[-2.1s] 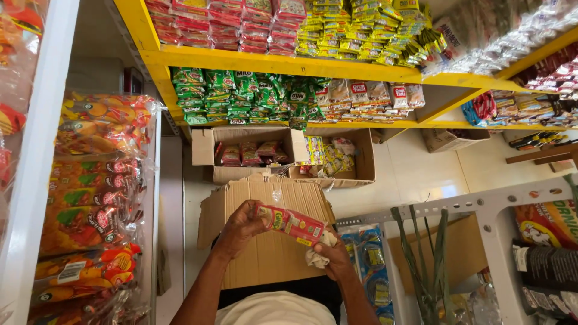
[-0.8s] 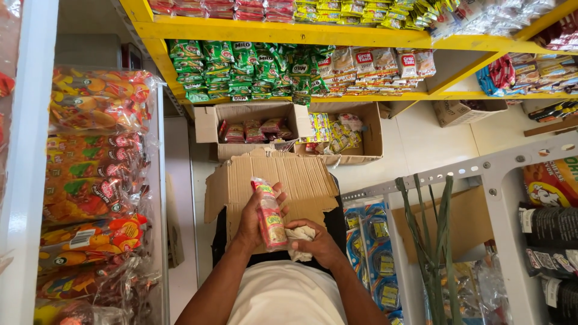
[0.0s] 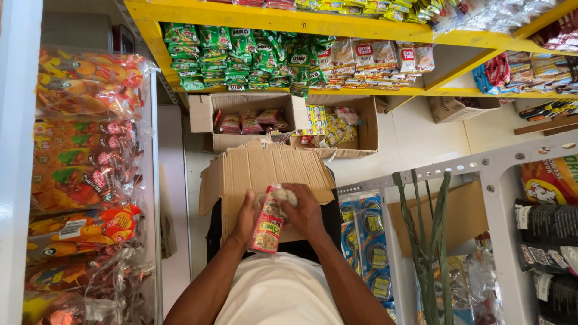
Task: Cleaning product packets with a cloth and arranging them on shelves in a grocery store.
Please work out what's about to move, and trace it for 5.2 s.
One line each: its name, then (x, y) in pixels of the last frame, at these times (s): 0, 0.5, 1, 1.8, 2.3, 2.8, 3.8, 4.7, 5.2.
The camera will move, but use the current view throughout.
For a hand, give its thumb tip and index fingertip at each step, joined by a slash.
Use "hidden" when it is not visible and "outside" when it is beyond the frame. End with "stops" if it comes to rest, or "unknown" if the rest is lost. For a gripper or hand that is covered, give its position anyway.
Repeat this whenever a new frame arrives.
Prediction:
red Ginisa seasoning pack in clear plastic: (268, 221) (270, 221) (268, 214) (277, 212) (277, 211) (273, 206) (291, 200) (304, 205) (301, 206)
crumpled white cloth: (284, 196) (276, 214) (282, 217) (302, 201) (291, 217) (290, 213) (306, 197) (314, 202) (311, 205)
small red sachet: (218, 119) (218, 119) (218, 119) (218, 119) (218, 119) (218, 119) (218, 119) (222, 105) (225, 100)
left hand: (254, 193)/(276, 194) (261, 197)/(278, 199) (259, 187)/(276, 193) (281, 193)/(276, 177) (274, 200)/(274, 177) (262, 187)/(279, 185) (291, 182)/(289, 170) (231, 119)/(225, 119) (233, 117)/(221, 118)
right hand: (271, 214)/(271, 195) (276, 215)/(278, 198) (274, 221)/(274, 204) (301, 193)/(303, 186) (283, 215)/(285, 203) (281, 213)/(286, 196) (299, 195)/(298, 178) (312, 211)/(305, 194) unknown

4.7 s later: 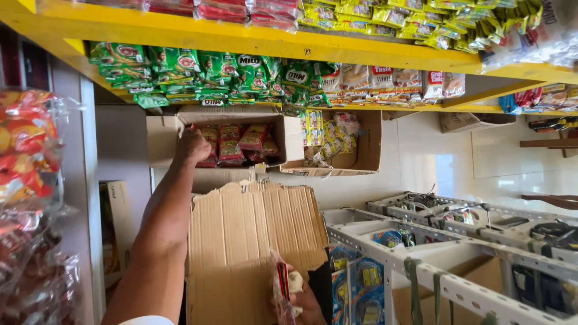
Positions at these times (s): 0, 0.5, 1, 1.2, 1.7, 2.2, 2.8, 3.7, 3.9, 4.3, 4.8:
red Ginisa seasoning pack in clear plastic: (282, 287) (278, 283) (275, 280) (271, 287) (266, 294) outside outside outside outside outside outside
crumpled white cloth: (294, 284) (292, 283) (289, 282) (285, 285) (287, 287) (287, 320) (292, 322) (288, 324) (289, 324) outside outside
small red sachet: (192, 128) (195, 125) (198, 122) (205, 139) (249, 268) outside outside (254, 313) (256, 309) (252, 316) hidden
left hand: (203, 144)/(196, 143) (207, 138)/(193, 136) (202, 135)/(198, 131) (199, 142)/(192, 129) (240, 260)/(239, 252) outside/(248, 319) outside (253, 311)/(248, 296) (255, 314)/(249, 299) (252, 312)/(248, 300) (252, 302)/(248, 290)

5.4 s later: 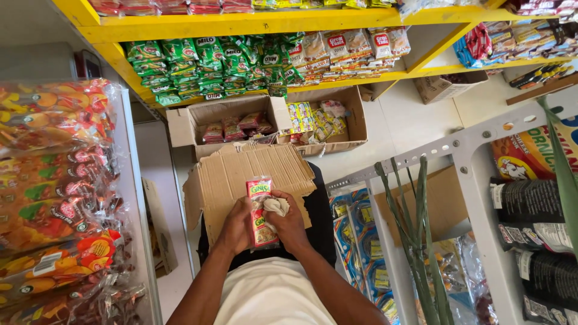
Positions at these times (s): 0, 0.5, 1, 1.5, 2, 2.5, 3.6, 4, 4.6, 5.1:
crumpled white cloth: (275, 207) (282, 183) (246, 220) (257, 207) (258, 209) (273, 221) (273, 206) (285, 193) (258, 215) (273, 191)
right hand: (263, 213)/(272, 193) (272, 186)/(283, 167) (246, 231)/(239, 215) (256, 211)/(253, 196) (256, 218)/(252, 201) (276, 214)/(267, 201) (279, 207)/(276, 184) (277, 197)/(284, 179) (251, 228)/(256, 210) (265, 203)/(275, 180)

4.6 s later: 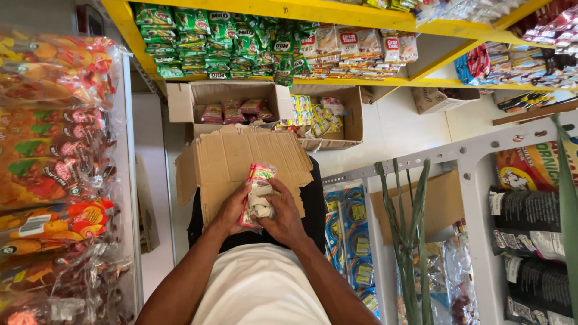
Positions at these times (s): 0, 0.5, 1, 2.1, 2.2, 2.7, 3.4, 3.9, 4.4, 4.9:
red Ginisa seasoning pack in clear plastic: (256, 197) (257, 200) (259, 193) (258, 201) (259, 204) (257, 197) (257, 198) (257, 197) (258, 204) (242, 200)
crumpled white cloth: (261, 202) (279, 180) (257, 213) (294, 188) (298, 182) (283, 202) (282, 197) (279, 209) (281, 189) (281, 195)
right hand: (253, 215)/(260, 197) (269, 191)/(282, 170) (253, 223)/(254, 204) (288, 190)/(291, 182) (291, 184)/(295, 176) (277, 210)/(280, 197) (274, 201)/(278, 190) (271, 216)/(276, 203) (273, 191)/(277, 182) (273, 203)/(279, 191)

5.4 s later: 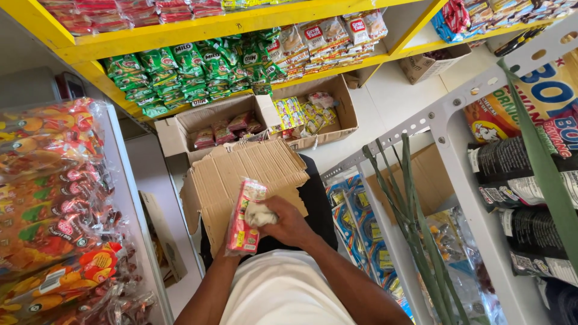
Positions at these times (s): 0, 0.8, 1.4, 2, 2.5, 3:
red Ginisa seasoning pack in clear plastic: (246, 218) (253, 220) (262, 218) (259, 208) (265, 218) (266, 220)
crumpled white cloth: (259, 214) (265, 227) (288, 199) (262, 221) (263, 214) (275, 199)
left hand: (237, 203)/(245, 209) (253, 203)/(268, 206) (253, 206)/(258, 203) (246, 202)/(259, 199) (253, 207)/(265, 200) (255, 208)/(267, 202)
right hand: (257, 228)/(259, 207) (262, 241)/(259, 219) (283, 204)/(283, 195) (264, 232)/(257, 215) (266, 225)/(262, 207) (276, 210)/(276, 194)

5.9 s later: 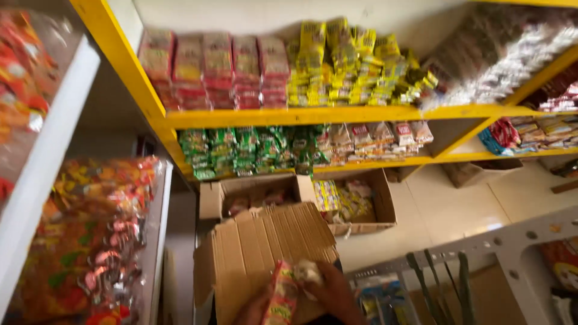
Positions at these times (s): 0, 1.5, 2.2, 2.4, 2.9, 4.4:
red Ginisa seasoning pack in clear plastic: (281, 295) (279, 263) (287, 264) (287, 266) (284, 259) (288, 260)
crumpled white cloth: (308, 274) (285, 258) (293, 262) (305, 243) (289, 266) (309, 246)
left hand: (269, 288)/(285, 276) (271, 254)/(281, 247) (280, 255)/(290, 246) (283, 258)/(291, 248) (276, 252)/(285, 246) (284, 253)/(284, 251)
right hand: (304, 289)/(310, 271) (285, 268)/(284, 251) (289, 271)/(291, 254) (300, 251)/(305, 243) (291, 275)/(288, 257) (301, 256)/(308, 241)

